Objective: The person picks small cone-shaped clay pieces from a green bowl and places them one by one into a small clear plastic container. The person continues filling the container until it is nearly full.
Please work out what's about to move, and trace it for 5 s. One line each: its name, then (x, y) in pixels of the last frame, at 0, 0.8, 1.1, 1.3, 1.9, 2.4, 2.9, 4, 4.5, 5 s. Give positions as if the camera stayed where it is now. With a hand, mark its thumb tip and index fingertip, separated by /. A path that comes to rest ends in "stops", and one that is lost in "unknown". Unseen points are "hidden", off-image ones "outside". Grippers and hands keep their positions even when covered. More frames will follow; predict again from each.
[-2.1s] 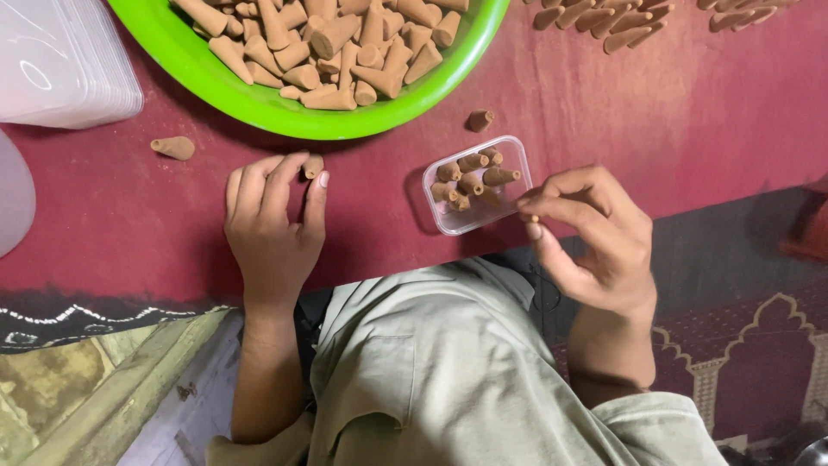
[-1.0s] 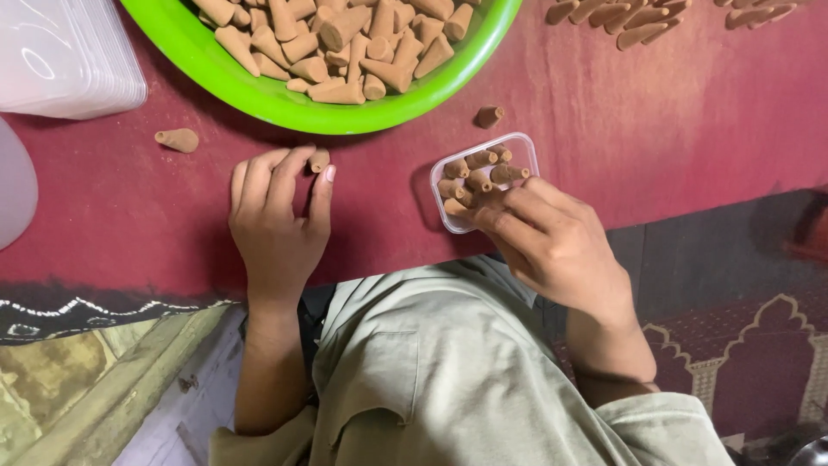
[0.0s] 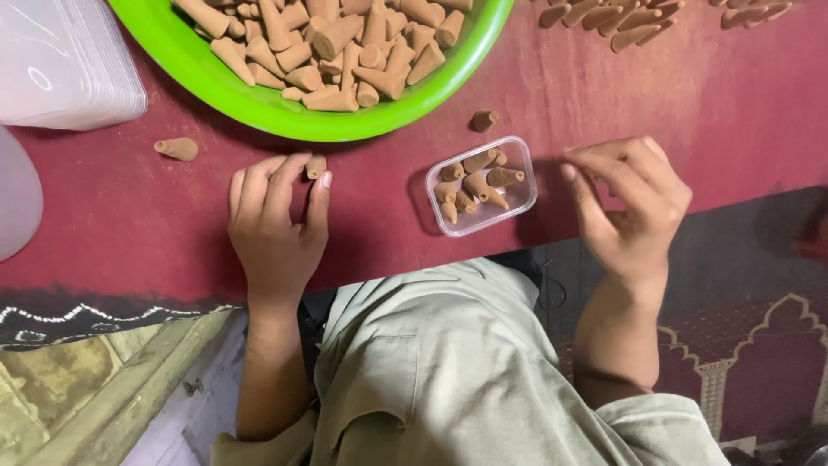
slim clay cone: (631, 38) (631, 38) (631, 38) (636, 38) (594, 157) (524, 164) (519, 167) stops
slim clay cone: (651, 35) (651, 35) (651, 35) (651, 35) (651, 35) (651, 35) (651, 35) (651, 35) (651, 35) (681, 57)
right hand: (569, 157)/(568, 155) (594, 121)/(591, 102) (660, 43)/(666, 20) (658, 35)/(646, 33) (612, 143)/(615, 128) (557, 163)/(544, 160) (528, 163)/(520, 172) (538, 90)/(524, 67) (676, 22)/(699, 16) (697, 48)/(702, 50)

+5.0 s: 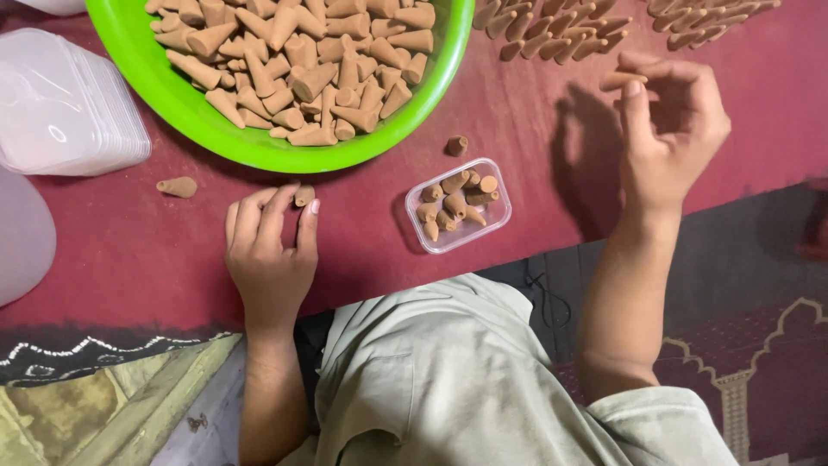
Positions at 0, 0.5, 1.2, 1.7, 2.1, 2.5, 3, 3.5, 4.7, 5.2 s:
slim clay cone: (622, 80) (491, 168) (503, 206) (489, 211) (493, 211) (487, 211) (490, 212) (482, 214) (494, 207) (499, 211)
right hand: (635, 72)/(641, 73) (525, 168)/(508, 158) (506, 202)/(506, 212) (508, 214)/(504, 223) (523, 213)/(502, 217) (521, 217)/(496, 218) (516, 213)/(502, 220) (490, 228)/(486, 209) (495, 207)/(489, 206) (506, 202)/(500, 200)

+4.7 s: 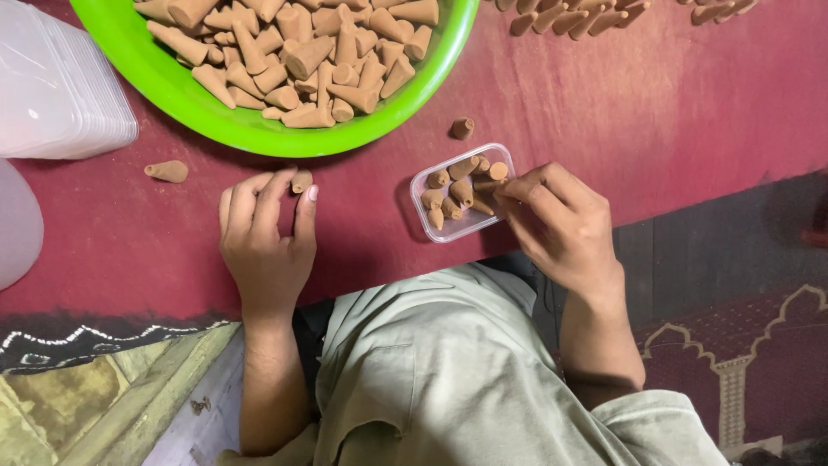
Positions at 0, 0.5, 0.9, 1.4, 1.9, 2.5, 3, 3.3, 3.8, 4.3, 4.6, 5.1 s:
thick clay cone: (300, 181) (301, 181) (303, 182) (302, 183) (303, 182) (305, 183) (331, 193) (387, 205) (388, 189) (442, 201) (433, 190) (435, 190)
slim clay cone: (582, 26) (582, 26) (582, 26) (582, 26) (587, 37) (544, 161) (500, 186) (501, 191) (477, 203) (514, 193) (529, 195) (532, 195)
left hand: (312, 185)/(296, 169) (312, 185)/(296, 169) (309, 183)/(296, 175) (308, 185)/(294, 173) (310, 185)/(294, 173) (316, 187)/(298, 173) (346, 198)/(330, 177) (397, 204)/(384, 185) (398, 197)/(383, 180) (452, 208)/(443, 178) (454, 194)/(440, 176) (444, 202)/(433, 199)
right hand: (501, 194)/(495, 193) (513, 189)/(507, 187) (617, 103)/(615, 103) (600, 47)/(602, 7) (595, 41)/(602, 45) (566, 149)/(564, 139) (517, 189)/(511, 179) (513, 194)/(516, 188) (492, 206)/(489, 208) (527, 195)/(530, 193) (542, 198)/(545, 199) (544, 199)/(547, 200)

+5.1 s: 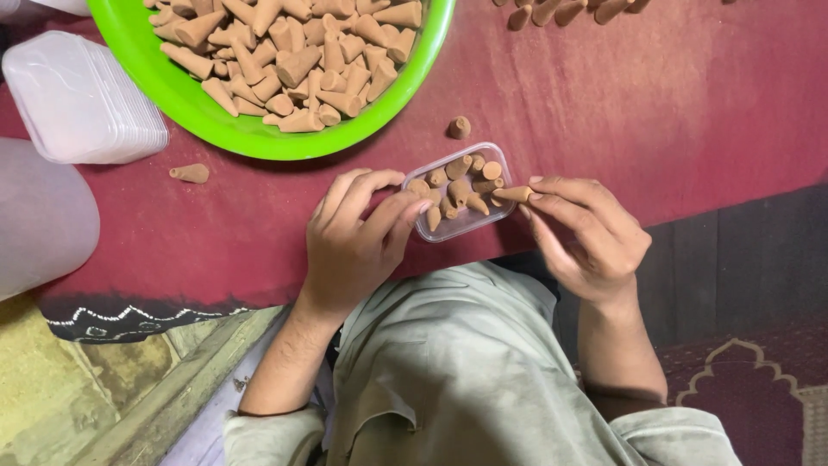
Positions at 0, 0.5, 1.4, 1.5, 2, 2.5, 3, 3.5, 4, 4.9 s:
slim clay cone: (512, 194) (560, 167) (615, 59) (607, 47) stops
thick clay cone: (459, 127) (459, 127) (459, 127) (459, 127) (459, 127) (461, 127) (513, 171) (477, 185) stops
left hand: (423, 201)/(414, 197) (400, 191)/(399, 181) (379, 180)/(382, 174) (379, 180)/(382, 172) (381, 177)/(384, 171) (382, 179)/(385, 173) (382, 178)/(386, 174) (385, 179)/(386, 171) (387, 178)/(386, 171) (172, 181)/(125, 172)
right hand: (525, 198)/(527, 199) (568, 173)/(577, 168) (612, 54)/(620, 58) (607, 42)/(615, 40) (584, 56)/(597, 43) (463, 139)/(452, 119) (535, 166)/(514, 147) (474, 191)/(472, 189) (488, 192)/(479, 193) (537, 160)/(536, 158)

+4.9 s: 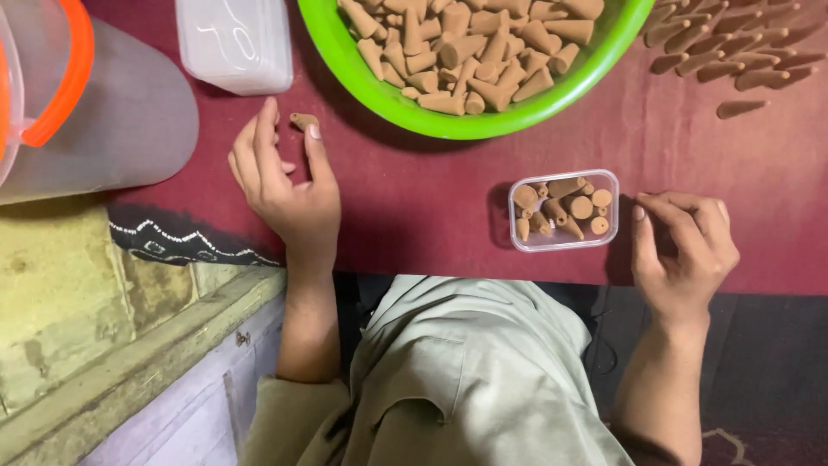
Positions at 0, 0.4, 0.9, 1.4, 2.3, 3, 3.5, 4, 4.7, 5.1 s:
thick clay cone: (305, 123) (309, 123) (437, 165) (587, 252) (569, 240) stops
left hand: (304, 125)/(272, 104) (303, 121)/(302, 107) (431, 183)/(430, 179) (579, 264)/(576, 261) (504, 214)/(509, 208) (521, 106)/(522, 103) unknown
right hand: (643, 200)/(644, 198) (646, 202)/(645, 200) (660, 217)/(658, 214) (610, 262)/(618, 255) (577, 244)/(578, 246) (621, 240)/(618, 233) (663, 240)/(664, 237) (663, 242)/(663, 239) (580, 254)/(604, 223) (583, 249)/(610, 228)

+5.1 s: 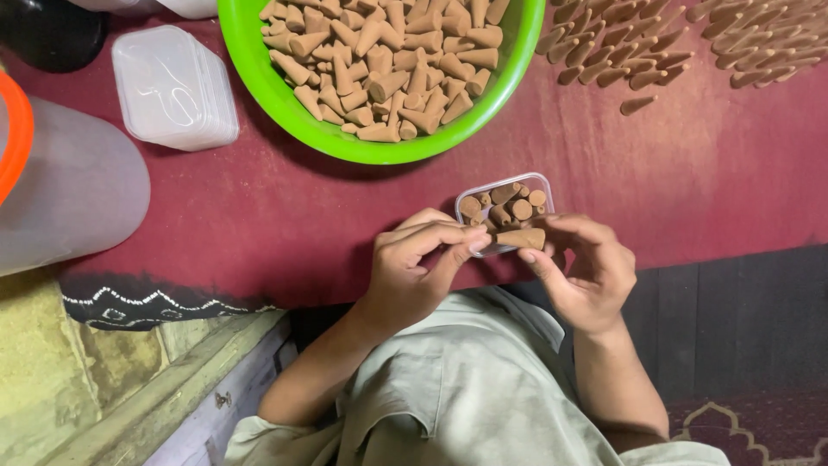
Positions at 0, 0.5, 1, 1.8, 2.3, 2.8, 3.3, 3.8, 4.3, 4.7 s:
thick clay cone: (523, 238) (543, 218) (507, 202) (500, 207) (487, 216) stops
thick clay cone: hidden hidden hidden hidden hidden hidden (393, 108) (501, 227) (493, 242) (493, 240)
left hand: (478, 235)/(477, 241) (377, 156)/(380, 149) (378, 163)/(381, 158) (382, 164)/(384, 159) (381, 163)/(382, 155) (385, 123)/(380, 107) (410, 115)/(401, 90) (495, 209)/(513, 195) (483, 244)/(488, 245) (487, 239)/(487, 246)
right hand: (527, 242)/(546, 220) (551, 221)/(565, 209) (510, 203)/(509, 203) (504, 213)/(504, 211) (491, 219)/(491, 221) (563, 213)/(563, 216) (574, 216)/(571, 220) (572, 220)/(570, 222) stops

